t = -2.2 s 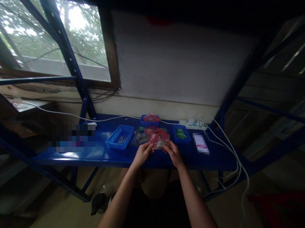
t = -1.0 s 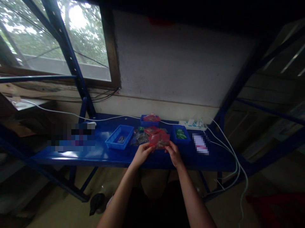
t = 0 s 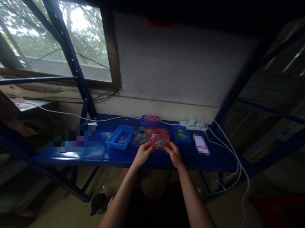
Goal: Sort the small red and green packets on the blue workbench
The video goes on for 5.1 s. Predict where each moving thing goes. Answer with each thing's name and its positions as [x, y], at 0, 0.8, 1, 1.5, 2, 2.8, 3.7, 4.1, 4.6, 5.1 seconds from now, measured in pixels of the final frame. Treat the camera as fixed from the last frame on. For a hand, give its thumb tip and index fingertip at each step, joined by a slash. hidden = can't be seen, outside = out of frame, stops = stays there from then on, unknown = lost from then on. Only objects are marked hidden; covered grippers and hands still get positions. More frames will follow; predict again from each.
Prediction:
red plastic packet: [160, 141] [161, 143] [160, 141] [161, 145] [161, 145] [164, 147] [162, 146] [160, 143] stops
left hand: [156, 145]/[155, 149] [153, 143]/[153, 140] [152, 140]/[154, 147] [152, 141]/[149, 151] [151, 146]/[146, 152] [157, 151]/[155, 158] [155, 144]/[156, 150] [156, 147]/[156, 146] [156, 146]/[154, 151] [155, 144]/[154, 148]
right hand: [164, 146]/[163, 145] [168, 144]/[164, 141] [167, 142]/[164, 141] [170, 144]/[166, 143] [170, 144]/[167, 143] [171, 144]/[169, 143] [171, 145]/[167, 144] [167, 143]/[167, 136] [166, 144]/[167, 140] [164, 144]/[163, 143]

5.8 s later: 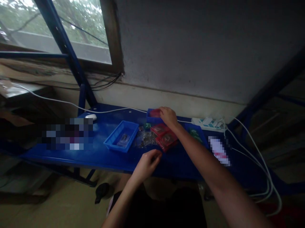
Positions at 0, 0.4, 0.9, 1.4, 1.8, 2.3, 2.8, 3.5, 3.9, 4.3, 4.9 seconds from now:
red plastic packet: [158, 130] [158, 130] [158, 130] [162, 135] [164, 152] [167, 155] [166, 156] [166, 156] [167, 156] [166, 157] [166, 159]
left hand: [161, 156]/[163, 157] [162, 158]/[164, 162] [162, 156]/[163, 161] [160, 150]/[158, 142] [163, 153]/[162, 152] [164, 154]/[159, 158] [164, 155]/[159, 161] [163, 155]/[159, 159] [164, 155]/[161, 158] [164, 155]/[160, 158] [165, 156]/[164, 156]
right hand: [162, 112]/[159, 111] [156, 117]/[154, 116] [159, 135]/[158, 130] [162, 126]/[161, 130] [167, 152]/[164, 149] [169, 152]/[168, 153] [170, 153]/[170, 156] [170, 152]/[168, 155] [169, 153]/[166, 152] stops

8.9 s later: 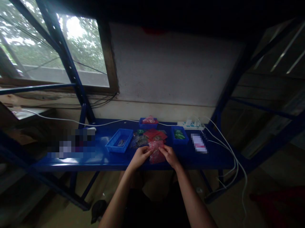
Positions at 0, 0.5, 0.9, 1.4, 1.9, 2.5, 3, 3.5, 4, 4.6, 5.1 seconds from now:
red plastic packet: [156, 152] [156, 150] [157, 149] [156, 150] [156, 149] [157, 147] [157, 149] [156, 148] stops
right hand: [159, 147]/[160, 152] [160, 147]/[160, 150] [161, 147]/[161, 149] [160, 147]/[160, 149] [160, 147]/[160, 149] [162, 147]/[159, 146] [162, 147]/[159, 147] [161, 151]/[160, 150] [160, 147]/[159, 144] [160, 147]/[159, 147] [158, 149]/[157, 148]

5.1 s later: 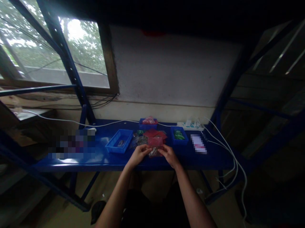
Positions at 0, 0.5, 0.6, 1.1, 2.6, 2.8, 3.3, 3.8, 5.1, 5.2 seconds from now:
red plastic packet: [155, 147] [155, 146] [154, 144] [151, 121] stops
red plastic packet: [149, 133] [149, 133] [149, 133] [149, 133] [157, 142] stops
left hand: [153, 149]/[150, 151] [153, 148]/[150, 150] [151, 145]/[149, 147] [149, 122]/[150, 120] [155, 145]/[155, 147] [155, 145]/[154, 150] [156, 145]/[154, 143] [156, 144]/[152, 142] [155, 144]/[152, 144] [155, 144]/[152, 141]
right hand: [158, 149]/[157, 148] [160, 146]/[158, 147] [162, 144]/[160, 144] [160, 145]/[158, 146] [159, 147]/[159, 146] [161, 145]/[160, 147] [162, 144]/[161, 147] [163, 143]/[162, 147] [162, 145]/[161, 145] [162, 145]/[161, 146]

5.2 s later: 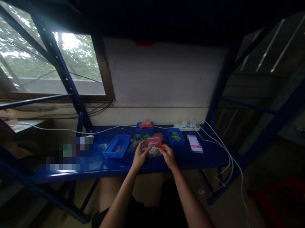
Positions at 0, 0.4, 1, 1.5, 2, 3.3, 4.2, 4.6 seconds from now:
red plastic packet: [154, 147] [154, 148] [155, 144] [156, 148] [155, 135] [146, 124] stops
red plastic packet: hidden hidden hidden [153, 142] [153, 142] [150, 145] [155, 148] [154, 150]
left hand: [152, 147]/[149, 145] [153, 148]/[150, 151] [151, 147]/[151, 148] [152, 149]/[150, 143] [149, 146]/[149, 145] [150, 148]/[152, 149] [153, 148]/[151, 152] [152, 147]/[150, 152]
right hand: [159, 148]/[158, 148] [159, 148]/[159, 147] [161, 147]/[159, 148] [160, 149]/[161, 142] [158, 131]/[156, 130] [158, 139]/[152, 139] [158, 148]/[158, 150] [158, 149]/[158, 151]

